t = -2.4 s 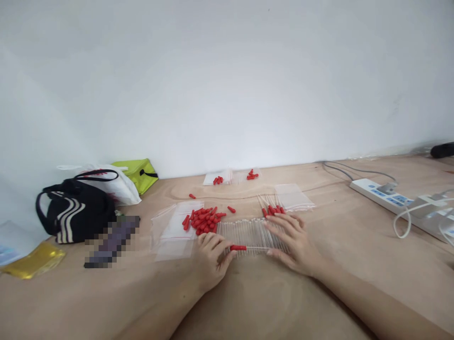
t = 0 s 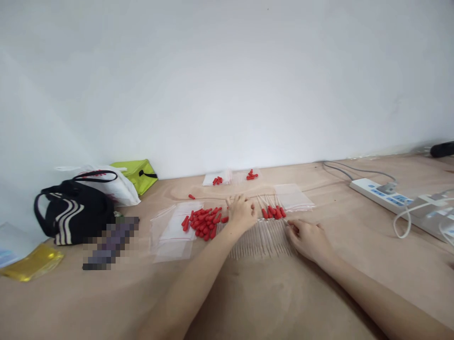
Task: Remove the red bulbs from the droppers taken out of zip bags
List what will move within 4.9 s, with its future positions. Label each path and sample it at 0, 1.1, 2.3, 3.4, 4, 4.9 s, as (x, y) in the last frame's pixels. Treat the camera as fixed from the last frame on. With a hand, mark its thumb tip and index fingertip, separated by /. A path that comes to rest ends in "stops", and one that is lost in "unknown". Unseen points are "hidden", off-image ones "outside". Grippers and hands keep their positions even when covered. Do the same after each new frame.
red rubber bulb: hidden (242, 226) (242, 268) (220, 208) hidden hidden
clear glass dropper tube: hidden (252, 212) (254, 266) (268, 239) hidden hidden
red rubber bulb: (265, 213) (265, 213) (265, 213) (265, 213) (267, 214) (241, 245)
clear glass dropper tube: (261, 203) (261, 203) (261, 203) (261, 203) (259, 217) (255, 246)
left hand: (254, 208)/(253, 211) (238, 229)/(238, 229) (242, 268)/(242, 272) (228, 209)/(225, 209) (269, 213)/(260, 211) (237, 246)/(239, 249)
right hand: (290, 227)/(287, 228) (283, 225)/(282, 212) (264, 264)/(259, 265) (266, 241)/(266, 233) (283, 221)/(280, 225) (263, 249)/(257, 239)

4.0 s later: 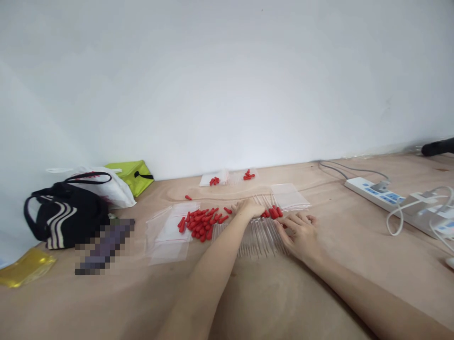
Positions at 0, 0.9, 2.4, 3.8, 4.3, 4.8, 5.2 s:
red rubber bulb: (263, 214) (237, 246) (211, 208) hidden hidden hidden hidden
clear glass dropper tube: (256, 217) (252, 246) (282, 236) hidden hidden hidden hidden
red rubber bulb: (267, 213) (267, 213) (267, 213) (231, 239) (238, 254) (239, 262) (239, 262)
clear glass dropper tube: hidden (259, 202) (259, 202) (250, 235) (252, 253) (252, 261) (253, 260)
left hand: (266, 213)/(257, 211) (233, 247)/(235, 250) (213, 208)/(214, 201) (232, 239)/(230, 242) (243, 256)/(244, 246) (240, 261)/(239, 265) (235, 260)/(237, 265)
right hand: (279, 221)/(276, 225) (260, 249)/(253, 239) (282, 225)/(277, 226) (266, 245)/(261, 224) (260, 251)/(255, 250) (263, 259)/(260, 262) (267, 259)/(263, 260)

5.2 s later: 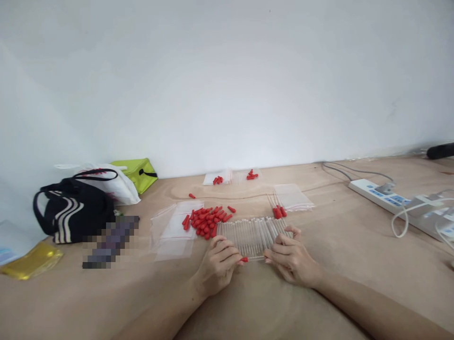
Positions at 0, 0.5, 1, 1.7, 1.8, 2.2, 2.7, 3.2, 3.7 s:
red rubber bulb: (244, 260) (208, 202) (226, 203) hidden hidden hidden hidden hidden hidden
clear glass dropper tube: (258, 258) (288, 236) (281, 238) hidden hidden hidden hidden hidden hidden
red rubber bulb: (276, 213) (276, 213) (276, 213) (274, 212) (259, 214) (238, 251) (239, 254) (221, 250) (211, 208)
clear glass dropper tube: (271, 202) (271, 202) (271, 202) (273, 200) (267, 203) (253, 246) (251, 254) (261, 236) (255, 236)
left hand: (239, 258)/(241, 263) (211, 200)/(208, 194) (230, 204)/(228, 205) (273, 210)/(268, 215) (262, 215)/(257, 219) (236, 253)/(234, 253) (241, 253)/(243, 254) (223, 250)/(225, 254) (217, 209)/(216, 204)
right hand: (271, 257)/(267, 259) (286, 224)/(281, 224) (273, 234)/(272, 226) (293, 218)/(287, 218) (292, 220)/(285, 212) (261, 255)/(253, 242) (257, 252)/(255, 252) (270, 240)/(265, 240) (254, 234)/(252, 234)

